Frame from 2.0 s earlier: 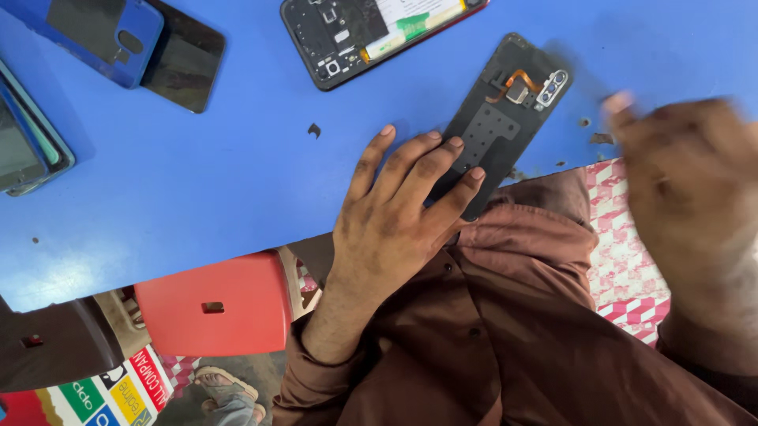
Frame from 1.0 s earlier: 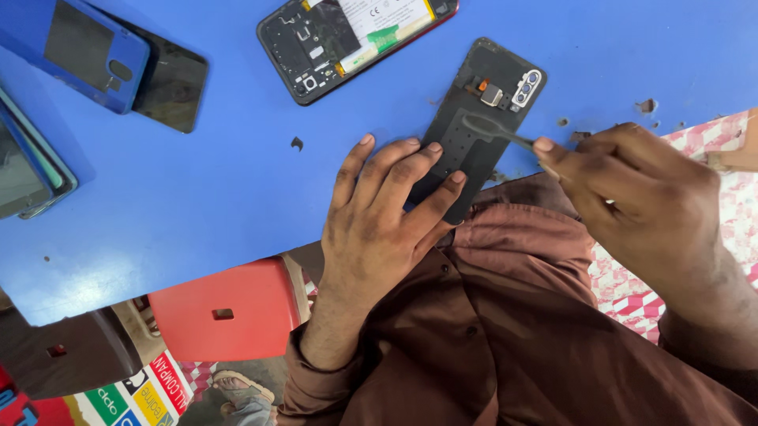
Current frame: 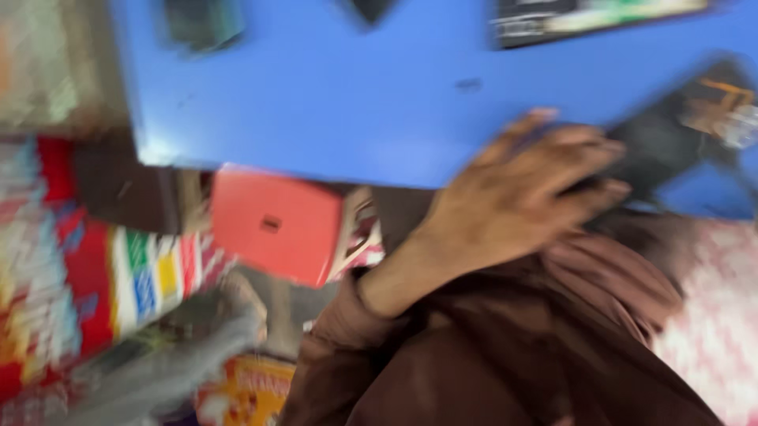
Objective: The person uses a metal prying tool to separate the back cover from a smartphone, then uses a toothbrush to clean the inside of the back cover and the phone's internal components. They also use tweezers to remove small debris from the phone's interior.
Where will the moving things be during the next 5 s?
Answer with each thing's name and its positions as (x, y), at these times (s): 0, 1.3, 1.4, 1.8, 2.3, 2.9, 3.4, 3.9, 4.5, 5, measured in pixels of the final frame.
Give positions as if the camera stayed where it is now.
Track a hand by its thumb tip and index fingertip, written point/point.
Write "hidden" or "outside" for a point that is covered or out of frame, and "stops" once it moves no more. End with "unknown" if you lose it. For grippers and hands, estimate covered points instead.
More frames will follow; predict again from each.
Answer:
red and black phone back cover: (669, 140) (628, 132) (615, 134) (613, 137) (624, 124) (633, 115) (636, 113) (644, 98) (752, 66) outside
grey toothbrush: (737, 175) (742, 167) (674, 170) outside (668, 175) outside outside outside outside outside
opened smartphone with exposed battery: (592, 17) (592, 17) (592, 17) (592, 17) (592, 17) (592, 17) (592, 17) (592, 17) outside (551, 12)
left hand: (585, 196)/(618, 180) (546, 190)/(559, 170) (544, 188)/(560, 167) (568, 153)/(562, 89) (571, 177)/(560, 108) (578, 172)/(572, 97) (575, 173)/(564, 118) (581, 143)/(552, 117) (625, 36)/outside (519, 75)/outside
right hand: (630, 179)/(636, 171) (751, 204)/outside (741, 206)/(757, 224) outside (703, 197)/(712, 215) outside outside outside outside outside

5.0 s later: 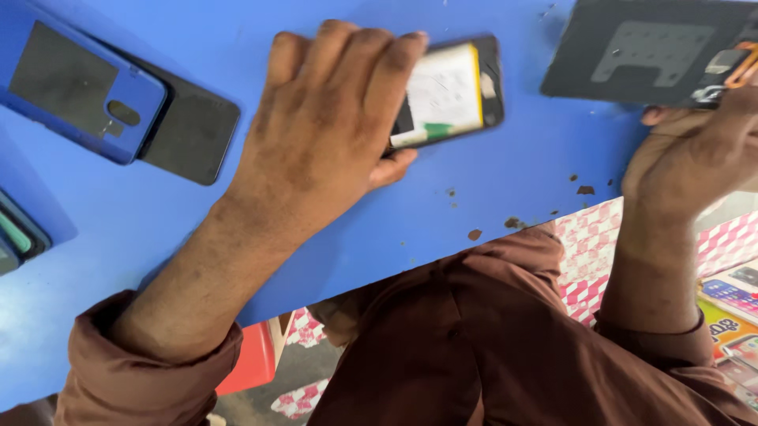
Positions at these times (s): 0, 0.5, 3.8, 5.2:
red and black phone back cover: (657, 50) (613, 95) (572, 164) (567, 182)
opened smartphone with exposed battery: (415, 97) (397, 123) stops
right hand: (746, 94)/(692, 91) (628, 82)/(603, 83) (599, 132)/(600, 128) (575, 142)/(592, 138)

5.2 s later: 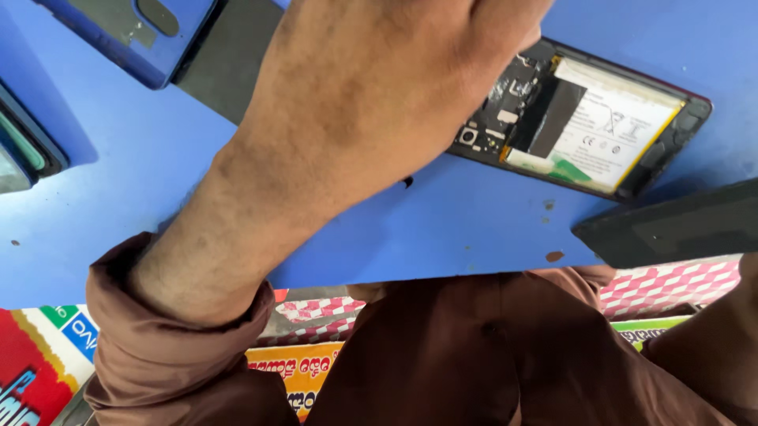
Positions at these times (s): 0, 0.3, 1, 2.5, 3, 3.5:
red and black phone back cover: (693, 225) (739, 221) (636, 234) outside (739, 187) (728, 149)
right hand: (731, 183)/(752, 183) outside (658, 237)/outside outside (731, 179)/(718, 149) (734, 213)/outside

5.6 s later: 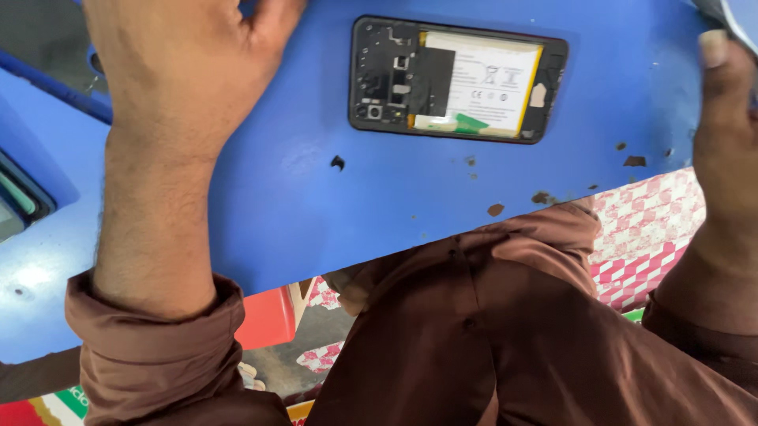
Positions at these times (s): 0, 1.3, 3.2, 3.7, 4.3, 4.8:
red and black phone back cover: (737, 18) outside outside stops
opened smartphone with exposed battery: (457, 80) (457, 80) (460, 78) (407, 115) (445, 77) (455, 72)
left hand: outside/(238, 18) (303, 26)/outside (414, 136)/(451, 27) (374, 148)/(390, 59) (420, 157)/(446, 19) (419, 138)/(445, 7)

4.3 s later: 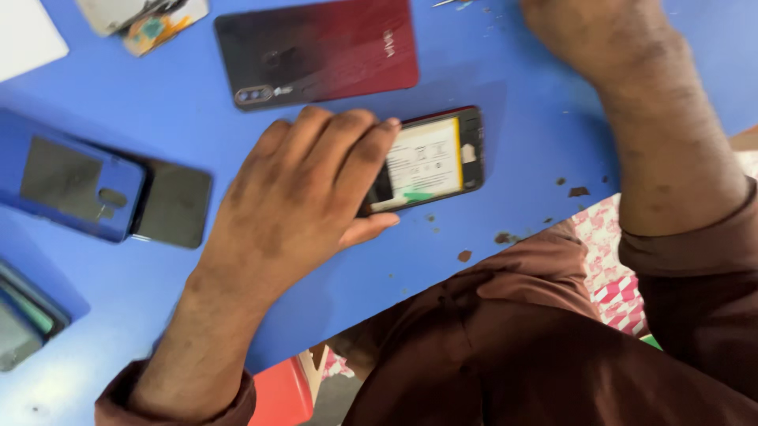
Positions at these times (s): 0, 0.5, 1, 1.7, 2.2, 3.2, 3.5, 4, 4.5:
opened smartphone with exposed battery: (397, 163) (407, 159) (403, 166) (398, 168) (404, 167) (412, 157) stops
metal tweezers: hidden hidden (639, 88) (601, 163) (565, 174) (596, 190) (609, 187) (585, 185) (569, 204)
left hand: (390, 229)/(385, 123) (385, 214)/(381, 119) (389, 222)/(380, 126) (390, 235)/(379, 125) (393, 234)/(389, 125) (393, 220)/(393, 117) stops

